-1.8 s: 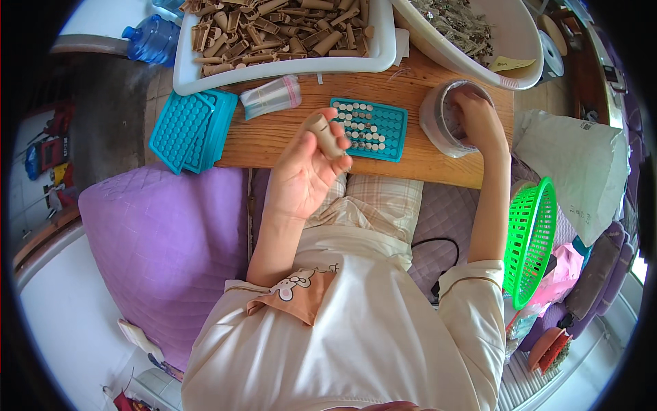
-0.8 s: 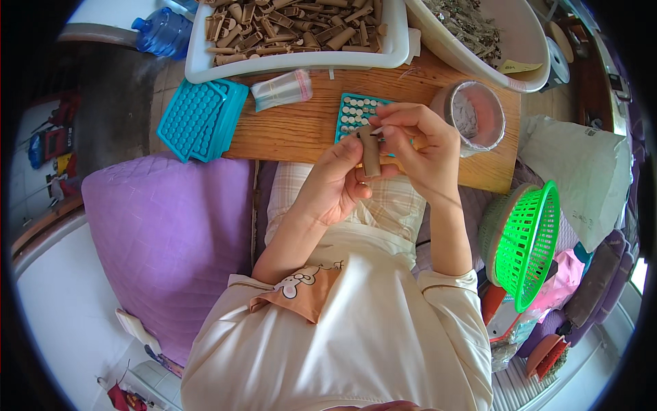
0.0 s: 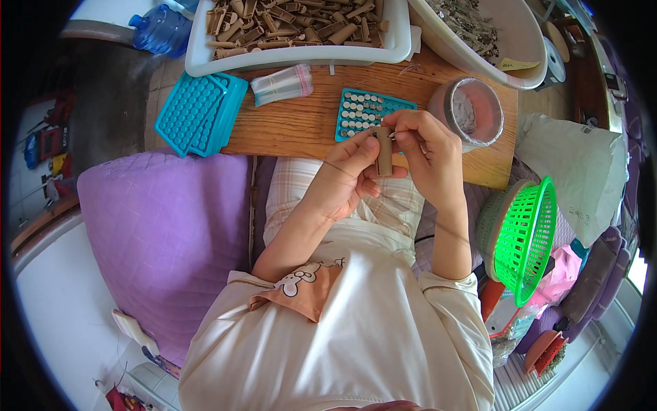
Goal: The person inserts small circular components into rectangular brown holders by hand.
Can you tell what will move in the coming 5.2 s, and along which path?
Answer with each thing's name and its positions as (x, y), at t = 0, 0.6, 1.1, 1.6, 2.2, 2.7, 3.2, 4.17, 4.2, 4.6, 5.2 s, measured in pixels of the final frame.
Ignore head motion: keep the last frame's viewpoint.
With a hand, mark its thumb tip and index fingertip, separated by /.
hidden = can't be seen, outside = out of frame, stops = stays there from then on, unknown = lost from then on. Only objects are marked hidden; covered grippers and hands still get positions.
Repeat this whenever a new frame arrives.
brown cork-shaped light with wire: (384, 151) (388, 169) (388, 207) (395, 212) hidden hidden hidden hidden hidden hidden hidden
brown plastic holder shell: hidden hidden hidden hidden hidden hidden (318, 5) (379, 76) (379, 76) (353, 81) (321, 88)
small circuit board with silver LED wire: hidden hidden hidden hidden hidden hidden hidden (439, 83) (439, 85) (402, 86) (386, 78)
small circuit board with silver LED wire: hidden hidden hidden hidden hidden hidden hidden (421, 60) (420, 60) (387, 64) (364, 57)
small white plastic tab: (392, 135) (398, 181) hidden hidden hidden hidden hidden hidden hidden hidden hidden
left hand: (369, 135)/(391, 134) (383, 189)/(389, 172) (373, 256)/(373, 171) (424, 221)/(420, 186) (326, 42)/(328, 30) (329, 32)/(339, 23) (320, 9)/outside (435, 83)/(418, 47) (431, 82)/(417, 49) (407, 93)/(391, 72) (354, 58)/(349, 49)
right hand: (400, 134)/(398, 127) (426, 149)/(385, 158) (416, 218)/(372, 194) (383, 224)/(373, 205) (532, 242)/(534, 244) (462, 14)/(461, 3) outside (456, 99)/(456, 78) (452, 102)/(452, 81) (415, 100)/(420, 92) (396, 93)/(399, 90)

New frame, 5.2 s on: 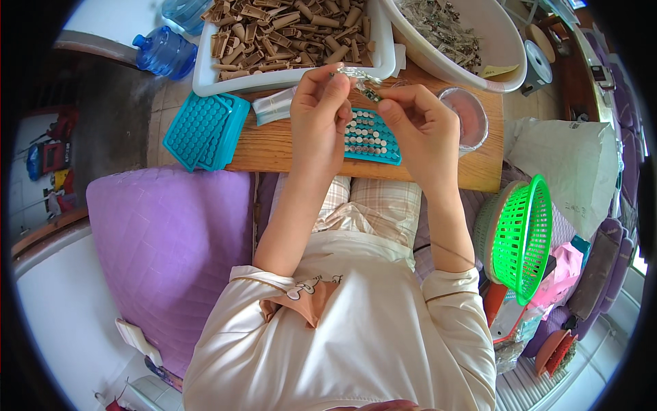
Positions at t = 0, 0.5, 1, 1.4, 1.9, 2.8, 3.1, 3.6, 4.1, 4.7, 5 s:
brown plastic holder shell: (316, 104) (298, 111) (318, 156) (333, 174) (344, 163) (338, 162) (337, 163) (328, 155) (345, 159) (328, 158) (331, 160)
small circuit board with silver LED wire: (372, 92) (406, 98) (388, 138) (364, 171) (359, 175) (339, 161) (338, 161) (324, 153) (350, 161) (326, 156) (329, 156)
small circuit board with silver LED wire: (351, 75) (321, 94) (297, 127) stops
left hand: (343, 76)/(339, 68) (328, 102)/(319, 90) (346, 151)/(340, 131) (352, 171)/(355, 162) (348, 174)/(340, 135) (333, 170)/(343, 137) (334, 167)/(339, 137) (312, 158)/(323, 128) (351, 168)/(352, 142) (328, 159)/(326, 138) (329, 156)/(331, 138)
right hand: (381, 105)/(384, 102) (412, 103)/(411, 100) (389, 148)/(394, 144) (369, 178)/(372, 173) (367, 180)/(372, 177) (353, 187)/(349, 166) (360, 181)/(367, 154) (354, 176)/(357, 142) (356, 167)/(357, 139) (383, 139)/(385, 124) (379, 134)/(377, 121)

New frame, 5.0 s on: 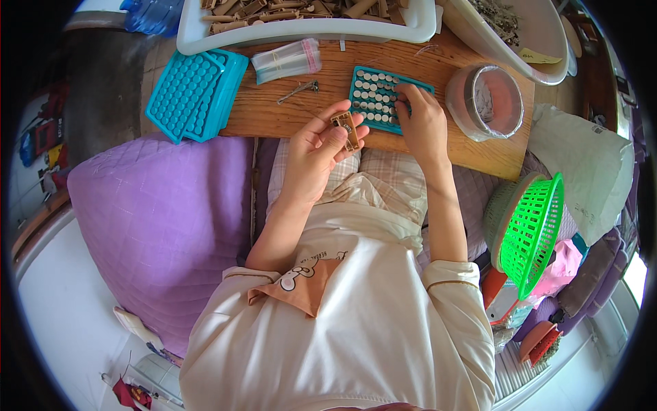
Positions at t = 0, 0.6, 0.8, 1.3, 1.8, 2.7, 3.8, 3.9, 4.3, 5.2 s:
brown plastic holder shell: (346, 132) (349, 148) (356, 151) (366, 155) (371, 156) (367, 152) (342, 162) (337, 159) (316, 137) (372, 135)
brown plastic cover shell: hidden hidden hidden hidden hidden hidden hidden hidden outside (386, 137)
left hand: (344, 128)/(346, 104) (349, 138)/(361, 127) (358, 144)/(369, 132) (370, 152)/(380, 135) (375, 156)/(387, 143) (368, 154)/(379, 140) (338, 167)/(354, 153) (332, 165)/(346, 148) (303, 131)/(316, 111) (376, 151)/(375, 112)
right hand: (401, 102)/(401, 88) (401, 127)/(403, 108) (408, 117)/(408, 102) (389, 148)/(393, 137) (389, 162)/(386, 157) (382, 151)/(384, 142) outside outside outside (382, 155)/(394, 135)

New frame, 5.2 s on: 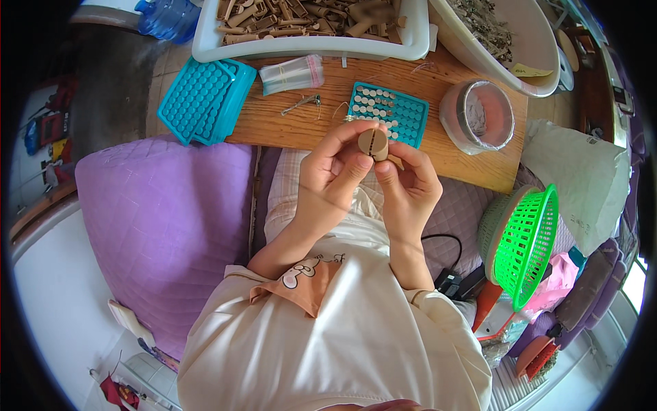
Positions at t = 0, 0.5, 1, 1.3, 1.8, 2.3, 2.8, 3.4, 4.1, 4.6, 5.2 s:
brown plastic holder shell: (368, 143) (368, 158) (317, 125) (346, 128) (355, 136) (369, 147) (380, 150) (385, 162) (386, 168) (421, 199) (432, 205)
small white plastic tab: hidden hidden hidden hidden hidden (488, 112) (411, 139) (408, 152) (403, 169) hidden hidden
left hand: (370, 156)/(370, 122) (386, 167)/(383, 142) (285, 119)/(329, 102) (327, 121)/(345, 100) (334, 129)/(355, 107) (349, 131)/(375, 122) (356, 132)/(388, 136) (371, 146)/(395, 146) (395, 177)/(400, 151) (403, 243)/(397, 182) (446, 224)/(451, 187)
right hand: (377, 163)/(388, 144) (357, 174)/(359, 153) (472, 114)/(475, 102) (473, 113)/(470, 104) (469, 105)/(468, 98) (491, 108)/(488, 107) (427, 134)/(427, 129) (403, 149)/(406, 146) (431, 154)/(425, 148) (434, 213)/(417, 180) (422, 212)/(416, 205)

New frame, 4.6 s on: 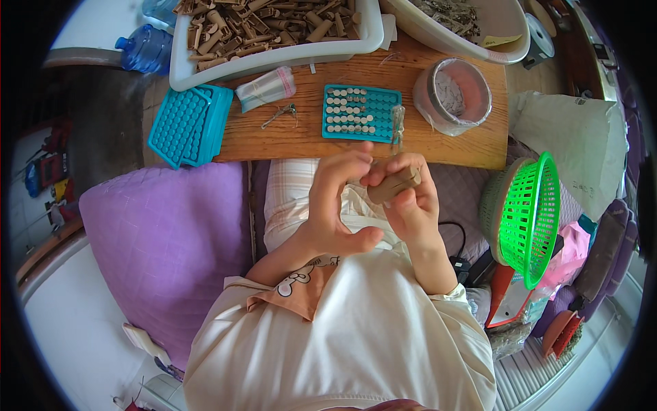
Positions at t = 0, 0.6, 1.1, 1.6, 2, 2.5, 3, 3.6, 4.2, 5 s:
brown plastic holder shell: (394, 185) (409, 190) hidden hidden hidden hidden hidden hidden hidden hidden
small circuit board with silver LED wire: (284, 111) (284, 111) (288, 111) (280, 107) (257, 117) (289, 117) (314, 125) (326, 138) (332, 153) (334, 140)
brown plastic holder shell: hidden hidden hidden hidden hidden (296, 106) (328, 119) (341, 134) (355, 151) (346, 137)
left hand: (386, 231)/(368, 172) (428, 206)/(425, 168) (301, 113)/(286, 105) (285, 116)/(277, 104) (259, 119)/(261, 107) (292, 125)/(283, 115) (307, 130)/(292, 125) (321, 146)/(304, 152) (322, 146)/(324, 131) (322, 144)/(317, 141)
right hand: (408, 196)/(388, 167) (399, 198)/(396, 193) (542, 225)/(543, 227) (268, 20)/(274, 16) (266, 6)/outside (307, 113)/(305, 102) (326, 135)/(330, 117) (330, 152)/(348, 129) (334, 158)/(344, 130) (332, 150)/(330, 134)

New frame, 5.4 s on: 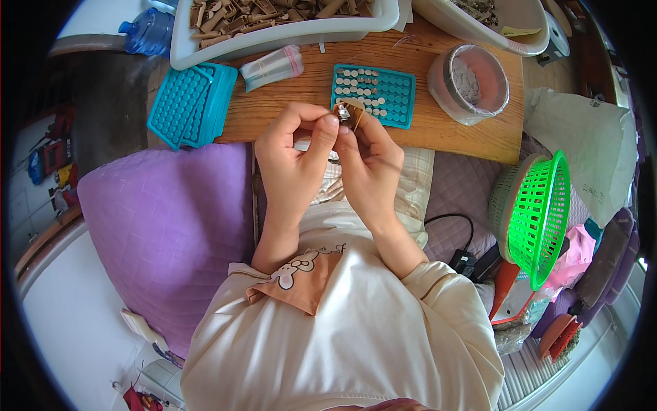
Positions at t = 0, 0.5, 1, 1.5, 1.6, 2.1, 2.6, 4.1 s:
small circuit board with silver LED wire: (342, 113) (341, 120) (336, 119) (313, 102) (313, 107) (311, 109) (348, 128) hidden
brown plastic holder shell: (351, 114) (351, 116) (336, 125) (312, 104) (313, 111) (317, 113) (347, 128) (342, 149)
left hand: (333, 117)/(327, 119) (340, 121)/(332, 118) (336, 121)/(346, 104) (319, 107)/(328, 88) (310, 109)/(318, 88) (290, 110)/(311, 84) (347, 136)/(344, 107) (342, 142)/(350, 131)
right hand: (340, 127)/(339, 114) (348, 128)/(351, 109) (334, 130)/(327, 121) (334, 132)/(334, 118) (336, 133)/(345, 118) (348, 133)/(353, 131) (355, 140)/(360, 108) (386, 119)/(388, 103)

